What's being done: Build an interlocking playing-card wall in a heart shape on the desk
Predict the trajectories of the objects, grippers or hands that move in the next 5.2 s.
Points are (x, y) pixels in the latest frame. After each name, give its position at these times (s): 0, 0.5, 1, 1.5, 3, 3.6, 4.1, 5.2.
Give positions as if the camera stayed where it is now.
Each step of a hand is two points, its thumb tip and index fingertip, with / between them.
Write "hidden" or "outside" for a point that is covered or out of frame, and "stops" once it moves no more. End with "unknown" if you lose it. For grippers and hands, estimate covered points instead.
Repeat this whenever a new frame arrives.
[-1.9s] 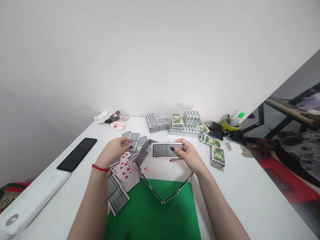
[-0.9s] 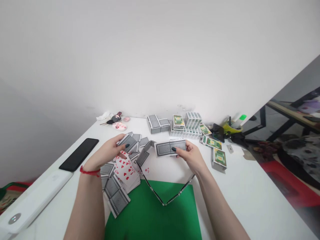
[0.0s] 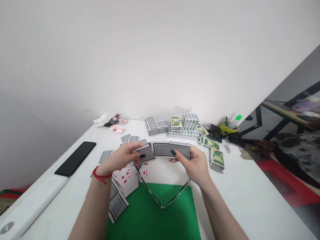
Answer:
strip of interlocked playing cards: (171, 150) (171, 153) (169, 151) (167, 152) (156, 152) (156, 149) (165, 147) (175, 144)
folded gray-backed playing card: (146, 153) (148, 155) (153, 152) hidden hidden hidden hidden hidden
red hearts playing card: (123, 175) (123, 175) (123, 175) (123, 175) (123, 175) (123, 175) (123, 175) (116, 147)
left hand: (145, 154)/(148, 151) (147, 154)/(150, 154) (156, 144)/(159, 142) (153, 145)/(159, 142) (146, 151)/(147, 143) (150, 153)/(151, 144) (125, 151)/(124, 146) (115, 142)/(115, 145)
right hand: (175, 151)/(175, 151) (174, 153)/(174, 155) (173, 151)/(174, 141) (173, 152)/(173, 145) (166, 157)/(171, 152) (165, 156)/(163, 151) (172, 151)/(169, 147) (179, 145)/(180, 142)

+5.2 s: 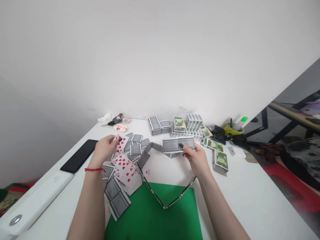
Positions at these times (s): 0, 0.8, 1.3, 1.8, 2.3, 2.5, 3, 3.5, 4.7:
strip of interlocked playing cards: (178, 145) (178, 161) (180, 160) (180, 161) (179, 160) (179, 160) (180, 161) (179, 161) (173, 163)
red hearts playing card: (120, 145) (152, 158) (159, 152) (161, 153) (163, 152) (164, 152) (165, 151) (163, 151) (158, 150)
left hand: (119, 141)/(118, 144) (157, 148)/(157, 151) (159, 155)/(159, 158) (160, 155)/(160, 163) (160, 156)/(160, 162) (160, 156)/(162, 163) (160, 156)/(162, 164) (165, 161)/(172, 147) (163, 146)/(162, 152)
right hand: (182, 146)/(184, 143) (175, 152)/(170, 150) (177, 151)/(172, 150) (176, 151)/(172, 150) (175, 151)/(171, 149) (176, 151)/(171, 149) (175, 151)/(173, 153) (175, 150)/(171, 148) (174, 149)/(167, 146)

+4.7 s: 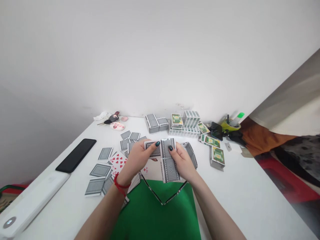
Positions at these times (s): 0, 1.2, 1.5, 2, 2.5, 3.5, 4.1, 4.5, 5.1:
strip of interlocked playing cards: (170, 160) (172, 172) (182, 153) (177, 149) (177, 148) (180, 147) (178, 148) (177, 146) (176, 146)
red hearts playing card: (153, 148) (162, 153) (169, 139) (170, 137) (169, 137) (170, 135) (168, 137) (168, 135) (167, 135)
red hearts playing card: (119, 163) (119, 163) (119, 163) (123, 165) (130, 134) (160, 149) (161, 156) (162, 153) (162, 153)
left hand: (160, 143)/(159, 149) (167, 150)/(168, 151) (141, 142)/(141, 142) (124, 164)/(116, 150) (123, 139)/(131, 137) (160, 151)/(162, 150) (166, 159)/(168, 158) (165, 153)/(161, 137) (169, 152)/(168, 147)
right hand: (170, 147)/(164, 143) (170, 151)/(162, 148) (183, 141)/(176, 137) (175, 147)/(176, 140) (176, 148)/(175, 142) (178, 144)/(177, 139) (175, 145)/(177, 139) (175, 146)/(175, 138) (174, 146)/(174, 135)

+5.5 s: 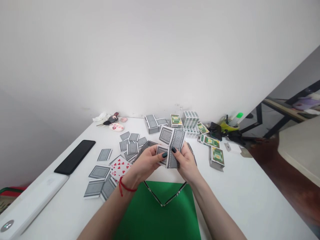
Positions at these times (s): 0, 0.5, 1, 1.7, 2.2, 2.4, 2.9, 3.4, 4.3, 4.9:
strip of interlocked playing cards: (175, 148) (173, 150) (174, 141) (159, 149) (159, 139) (159, 137) (162, 134) (163, 139) (160, 141) (159, 141)
red hearts playing card: (166, 135) (162, 138) (171, 128) (167, 140) (167, 141) (167, 142) (167, 143) (167, 143) hidden hidden
red hearts playing card: (162, 155) (165, 159) (159, 140) (152, 136) (152, 138) (153, 139) (153, 141) (155, 139) hidden hidden
left hand: (168, 155)/(170, 151) (168, 160)/(170, 156) (170, 149)/(170, 149) (156, 144)/(155, 144) (147, 132)/(148, 127) (148, 139)/(151, 128) (150, 135)/(149, 139) (148, 137)/(157, 135) (146, 138)/(155, 136) (147, 138)/(155, 137)
right hand: (174, 148)/(173, 136) (171, 150)/(168, 138) (178, 144)/(173, 139) (166, 149)/(165, 149) (173, 136)/(173, 130) (173, 142)/(170, 135) (174, 139)/(171, 138) (174, 146)/(169, 143) (169, 147)/(167, 147) (170, 147)/(167, 146)

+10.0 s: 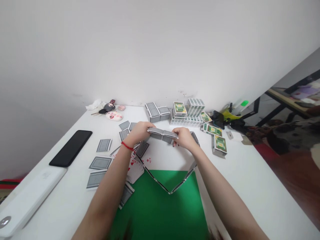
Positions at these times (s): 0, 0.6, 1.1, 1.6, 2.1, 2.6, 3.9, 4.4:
strip of interlocked playing cards: (163, 133) (163, 134) (162, 133) (163, 135) (163, 135) (161, 138) (163, 141) (163, 141)
left hand: (151, 131)/(156, 131) (153, 132)/(156, 132) (152, 133)/(158, 129) (151, 132)/(156, 132) (154, 133)/(157, 132) (152, 135)/(157, 134) (153, 144)/(160, 138) (153, 142)/(160, 137)
right hand: (175, 139)/(170, 140) (175, 137)/(172, 140) (176, 139)/(168, 129) (172, 138)/(168, 135) (173, 138)/(167, 135) (175, 141)/(167, 140) (166, 150)/(164, 141) (165, 148)/(162, 136)

